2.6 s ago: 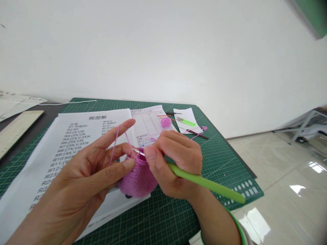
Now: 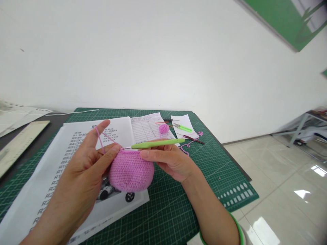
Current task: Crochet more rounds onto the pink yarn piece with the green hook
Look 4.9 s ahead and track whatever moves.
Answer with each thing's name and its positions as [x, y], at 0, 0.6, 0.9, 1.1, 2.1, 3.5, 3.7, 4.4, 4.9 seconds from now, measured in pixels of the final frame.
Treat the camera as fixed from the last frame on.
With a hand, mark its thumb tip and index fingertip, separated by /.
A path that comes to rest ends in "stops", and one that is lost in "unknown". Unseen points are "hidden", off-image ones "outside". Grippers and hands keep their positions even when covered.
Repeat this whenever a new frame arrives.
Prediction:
pink crocheted piece: [131, 170] [127, 173] [127, 172] [129, 170] [121, 168] [118, 167] [118, 166] [116, 170] [117, 170]
green crochet hook: [154, 144] [154, 149] [153, 144] [154, 144] [148, 139] [146, 139] [147, 140] [151, 150] [152, 151]
left hand: [125, 146]/[113, 120] [127, 146]/[117, 124] [126, 146]/[116, 124] [127, 147]/[117, 124] [124, 142]/[116, 126] [121, 137]/[113, 125] [120, 137]/[110, 123] [118, 137]/[109, 122] [122, 136]/[110, 122]
right hand: [139, 155]/[133, 128] [133, 163]/[125, 151] [130, 166]/[122, 143] [130, 163]/[123, 141] [130, 197]/[120, 171] [124, 176]/[124, 169] [122, 177]/[120, 166] [132, 160]/[135, 165] [130, 162]/[135, 163]

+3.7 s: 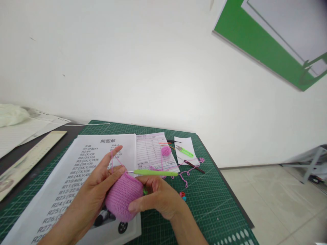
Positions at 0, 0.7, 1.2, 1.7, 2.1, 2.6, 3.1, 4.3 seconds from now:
pink crocheted piece: [124, 197] [122, 202] [123, 202] [124, 199] [120, 192] [125, 192] [135, 195] [139, 194]
green crochet hook: [152, 173] [155, 183] [155, 185] [155, 182] [148, 168] [151, 169] [168, 184] [171, 187]
left hand: [129, 166]/[122, 146] [128, 167]/[121, 146] [131, 167]/[121, 146] [131, 166]/[120, 145] [122, 162]/[115, 145] [128, 162]/[119, 144] [140, 160]/[134, 137] [139, 168]/[136, 145]
right hand: [127, 215]/[125, 197] [137, 192]/[138, 198] [134, 195]/[139, 196] [130, 214]/[140, 199] [136, 188]/[135, 179] [132, 184]/[130, 178] [148, 164]/[152, 183] [149, 168]/[146, 182]

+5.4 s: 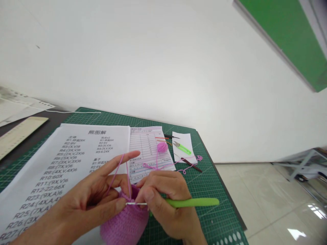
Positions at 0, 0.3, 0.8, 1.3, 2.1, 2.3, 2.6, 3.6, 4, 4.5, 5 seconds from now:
pink crocheted piece: [126, 219] [126, 214] [129, 189] [124, 176] [123, 207] [124, 206] [126, 207] [129, 181] [121, 205] [124, 227] [126, 225]
green crochet hook: [175, 203] [176, 208] [170, 219] [141, 218] [159, 236] [168, 233] [172, 229] [143, 227] [148, 238] [167, 236] [171, 231]
left hand: [130, 194]/[134, 155] [131, 188]/[132, 152] [131, 181]/[129, 152] [134, 184]/[119, 149] [128, 185]/[130, 151] [131, 184]/[132, 152] unknown
right hand: [143, 191]/[139, 213] [143, 190]/[141, 213] [138, 187]/[142, 207] [129, 181]/[130, 193] [138, 200]/[137, 216] [140, 199]/[157, 224] [140, 199]/[160, 221] [136, 185]/[136, 200] [131, 213]/[128, 200] [150, 201]/[141, 223] [152, 194]/[147, 218]

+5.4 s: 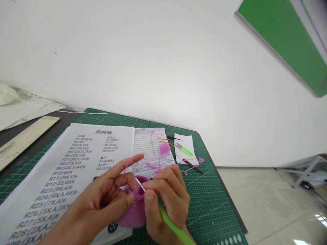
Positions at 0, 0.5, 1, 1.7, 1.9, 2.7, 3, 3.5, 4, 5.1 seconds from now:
pink crocheted piece: [133, 206] [131, 207] [138, 204] [135, 210] [136, 200] [133, 177] [134, 188] [131, 200] [135, 199] [136, 181]
green crochet hook: [165, 216] [161, 217] [175, 219] [180, 206] [180, 210] [157, 218] [149, 224] [161, 226] [173, 225] [149, 218]
left hand: [137, 189]/[139, 157] [140, 186]/[133, 147] [137, 185]/[139, 151] [137, 187]/[137, 153] [140, 184]/[136, 152] [143, 192]/[130, 153] [136, 181]/[132, 152] [131, 182]/[132, 152] [136, 181]/[138, 152] unknown
right hand: [152, 191]/[143, 196] [143, 200]/[136, 190] [160, 189]/[150, 201] [152, 191]/[148, 211] [152, 187]/[160, 213] [138, 183]/[142, 199] [140, 201]/[137, 197] [142, 206]/[136, 195] [151, 199]/[151, 218] [143, 186]/[142, 205]

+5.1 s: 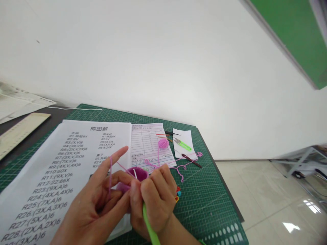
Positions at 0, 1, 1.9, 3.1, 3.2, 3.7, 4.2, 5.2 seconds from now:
pink crocheted piece: [132, 178] [132, 216] [132, 205] [142, 189] [136, 201] [133, 211] [132, 211] [126, 206]
green crochet hook: [146, 216] [178, 223] [164, 215] [178, 194] [173, 194] [165, 185] [165, 184] [159, 173]
right hand: [139, 184]/[140, 202] [158, 194]/[160, 224] [150, 189]/[139, 194] [158, 169]/[151, 186] [151, 169]/[150, 190] [127, 194]/[136, 190] [135, 202]/[137, 199] [145, 215]/[139, 190]

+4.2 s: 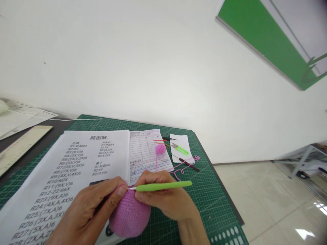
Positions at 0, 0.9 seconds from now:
pink crocheted piece: [130, 213] [124, 207]
green crochet hook: [160, 186] [154, 176]
left hand: [126, 190]/[118, 214] [122, 174]/[121, 191]
right hand: [132, 203]/[134, 201] [140, 213]/[136, 192]

